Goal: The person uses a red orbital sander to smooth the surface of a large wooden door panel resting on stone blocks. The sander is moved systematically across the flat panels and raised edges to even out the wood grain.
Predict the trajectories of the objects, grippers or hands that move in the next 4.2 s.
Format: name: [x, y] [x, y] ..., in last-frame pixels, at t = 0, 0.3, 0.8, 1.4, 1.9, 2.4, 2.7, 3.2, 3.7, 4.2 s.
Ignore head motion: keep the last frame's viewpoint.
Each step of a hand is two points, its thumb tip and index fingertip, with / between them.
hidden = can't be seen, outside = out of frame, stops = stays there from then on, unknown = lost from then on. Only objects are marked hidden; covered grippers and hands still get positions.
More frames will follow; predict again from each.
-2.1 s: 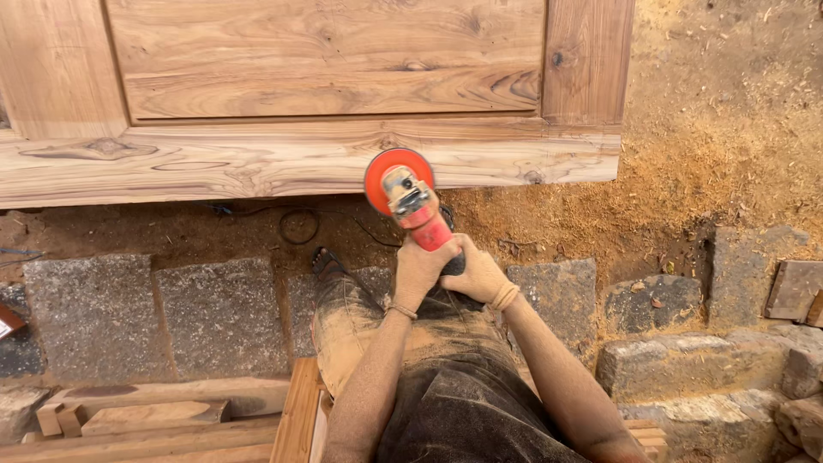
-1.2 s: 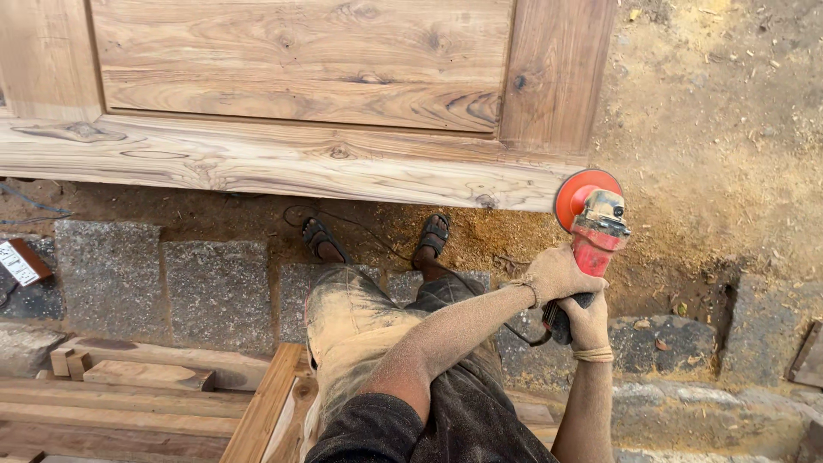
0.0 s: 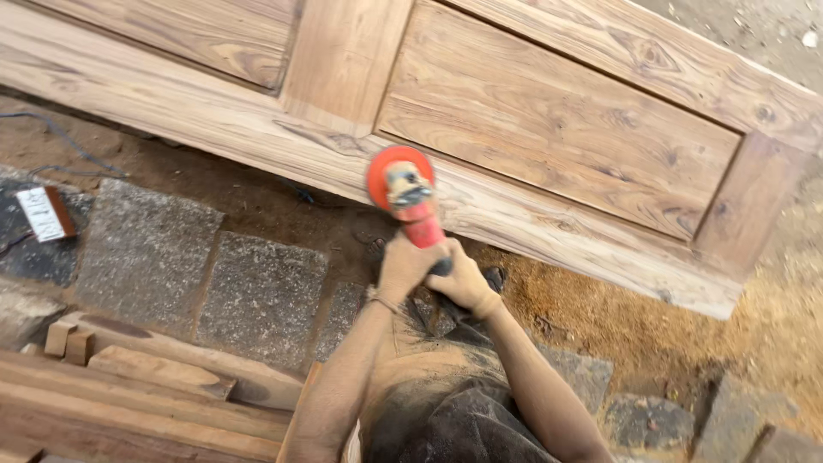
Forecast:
red sander with orange disc: [411, 205] [343, 181] [478, 231] [626, 262] [695, 305] [724, 316] [639, 294] [465, 241] [522, 245] [614, 270]
left hand: [446, 243]/[420, 232] [383, 214]/[378, 211] [523, 270]/[493, 258] [671, 311]/[637, 295] [726, 359]/[684, 331] [729, 366]/[693, 335] [656, 351]/[616, 321] [504, 283]/[477, 267] [557, 287]/[541, 275] [649, 318]/[612, 298]
right hand: [425, 277]/[438, 245] [379, 256]/[391, 215] [505, 305]/[511, 267] [629, 336]/[638, 306] [680, 370]/[686, 352] [684, 366]/[681, 353] [609, 361]/[617, 343] [482, 314]/[493, 275] [539, 318]/[549, 282] [611, 340]/[622, 311]

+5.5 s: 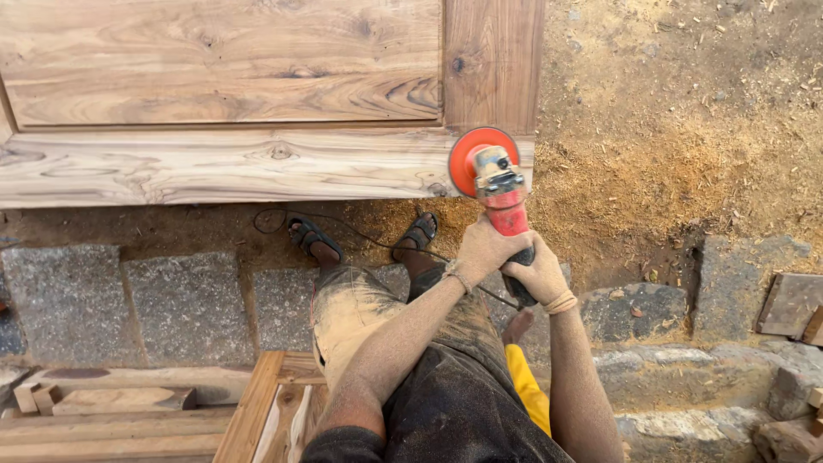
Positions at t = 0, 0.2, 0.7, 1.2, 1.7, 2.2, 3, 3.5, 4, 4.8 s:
red sander with orange disc: [500, 188] [555, 194] [515, 207] [362, 216] [195, 219] [368, 214] [504, 212] [181, 251] [294, 207] [478, 187]
left hand: [533, 238]/[504, 219] [576, 249]/[550, 232] [529, 263]/[507, 244] [380, 269]/[361, 249] [240, 240]/[235, 235] [411, 253]/[394, 240] [515, 271]/[491, 253] [231, 275]/[219, 266] [349, 231]/[334, 219] [523, 214]/[494, 207]
right hand: [504, 265]/[516, 242] [538, 266]/[548, 250] [499, 281]/[508, 264] [362, 297]/[377, 268] [239, 280]/[255, 237] [399, 289]/[413, 249] [481, 286]/[488, 265] [236, 319]/[246, 273] [355, 274]/[350, 210] [518, 254]/[518, 195]

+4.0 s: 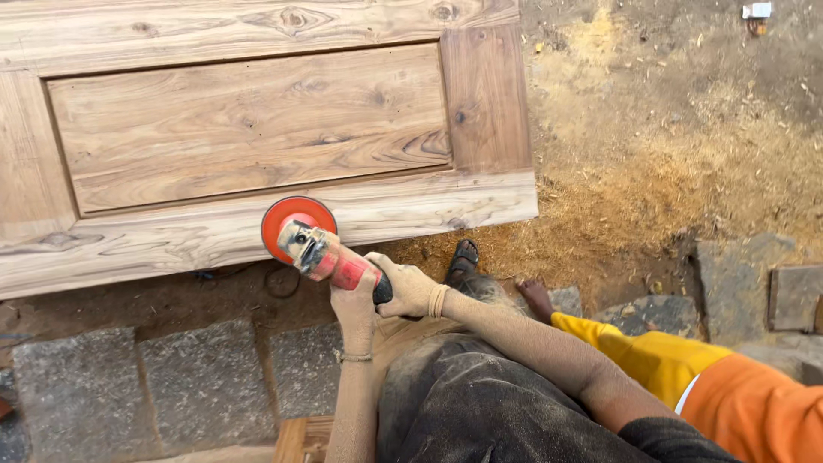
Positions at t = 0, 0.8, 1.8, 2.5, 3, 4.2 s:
red sander with orange disc: [319, 255] [478, 218] [573, 205] [493, 219] [538, 216] [523, 218]
left hand: [369, 271]/[353, 263] [521, 237]/[494, 235] [604, 245]/[564, 237] [530, 255]/[493, 247] [571, 253]/[538, 238] [566, 249]/[533, 239]
right hand: [379, 307]/[369, 251] [523, 272]/[513, 221] [576, 271]/[582, 241] [511, 283]/[517, 237] [547, 283]/[556, 243] [546, 279]/[552, 232]

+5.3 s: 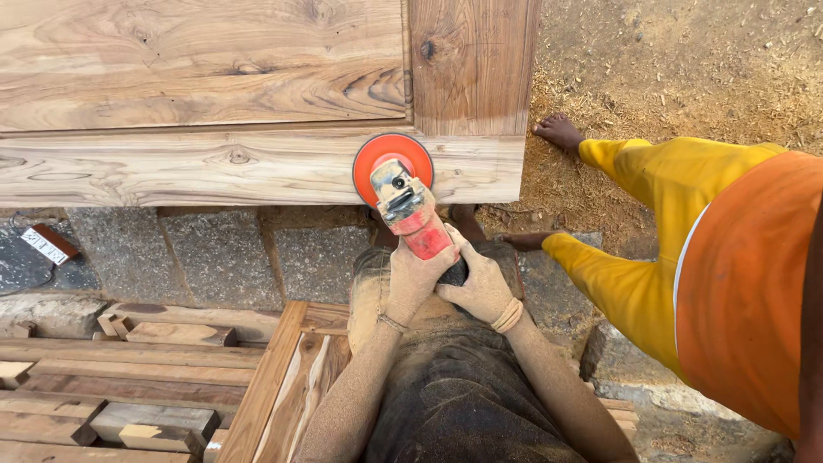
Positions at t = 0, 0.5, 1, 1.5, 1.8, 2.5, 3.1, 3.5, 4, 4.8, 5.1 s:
red sander with orange disc: [408, 208] [487, 190] [572, 190] [387, 185] [302, 193] [550, 188] [314, 196] [433, 174] [464, 218] [528, 185] [519, 236]
left hand: [456, 246]/[431, 226] [529, 244]/[502, 217] [589, 251]/[559, 221] [416, 243]/[403, 221] [351, 227]/[338, 216] [554, 250]/[534, 222] [360, 239]/[349, 218] [449, 236]/[432, 207] [475, 281]/[463, 252] [538, 248]/[513, 219] [520, 296]/[506, 259]
right hand: [437, 289]/[450, 222] [495, 279]/[522, 220] [544, 278]/[576, 234] [395, 274]/[419, 218] [331, 274]/[345, 210] [512, 268]/[540, 236] [347, 277]/[364, 217] [421, 262]/[449, 218] [443, 302]/[472, 258] [500, 272]/[531, 231] [483, 306]/[515, 270]

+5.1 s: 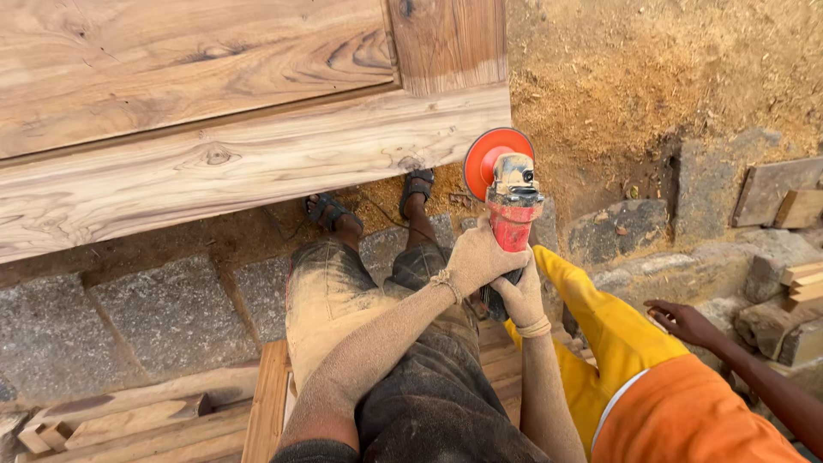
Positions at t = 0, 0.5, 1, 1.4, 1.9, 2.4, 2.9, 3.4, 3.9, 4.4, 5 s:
red sander with orange disc: [513, 202] [307, 225] [187, 217] [292, 140] [120, 142] outside outside outside outside outside [53, 157]
left hand: [528, 256]/[503, 228] [351, 269]/[327, 254] [270, 264]/[243, 242] [362, 224]/[325, 194] [213, 209]/[182, 189] [6, 225]/[30, 224] [7, 213]/[35, 203] [13, 213]/[39, 205] [1, 221]/[32, 209] [7, 215]/[37, 205] [97, 206]/[116, 197]
right hand: [492, 276]/[512, 237] [335, 309]/[344, 256] [266, 314]/[260, 254] [323, 264]/[335, 219] [209, 271]/[208, 198] outside/[1, 222] outside/[4, 206] outside/[13, 205] outside/[7, 202] [3, 278]/[20, 197] [73, 264]/[101, 184]

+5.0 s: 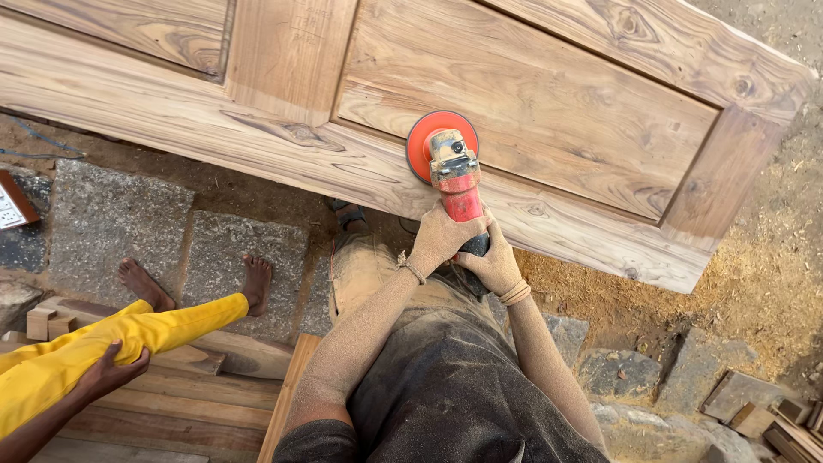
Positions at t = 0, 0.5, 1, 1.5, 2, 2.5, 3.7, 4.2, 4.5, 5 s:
red sander with orange disc: [454, 172] [506, 192] [558, 205] [604, 222] [654, 242] [644, 234] [537, 204] [377, 140] [430, 134] [467, 141]
left hand: [487, 223]/[455, 208] [534, 240]/[499, 222] [586, 254]/[551, 233] [625, 272]/[593, 245] [666, 288]/[630, 263] [656, 284]/[617, 258] [561, 256]/[531, 232] [422, 185]/[401, 177] [468, 180]/[443, 176] [499, 194]/[474, 188]
right hand: [452, 256]/[478, 204] [505, 270]/[528, 222] [553, 280]/[576, 236] [596, 293]/[622, 250] [633, 303]/[652, 271] [628, 301]/[645, 265] [525, 282]/[544, 235] [399, 227]/[415, 171] [448, 220]/[464, 169] [468, 228]/[483, 186]

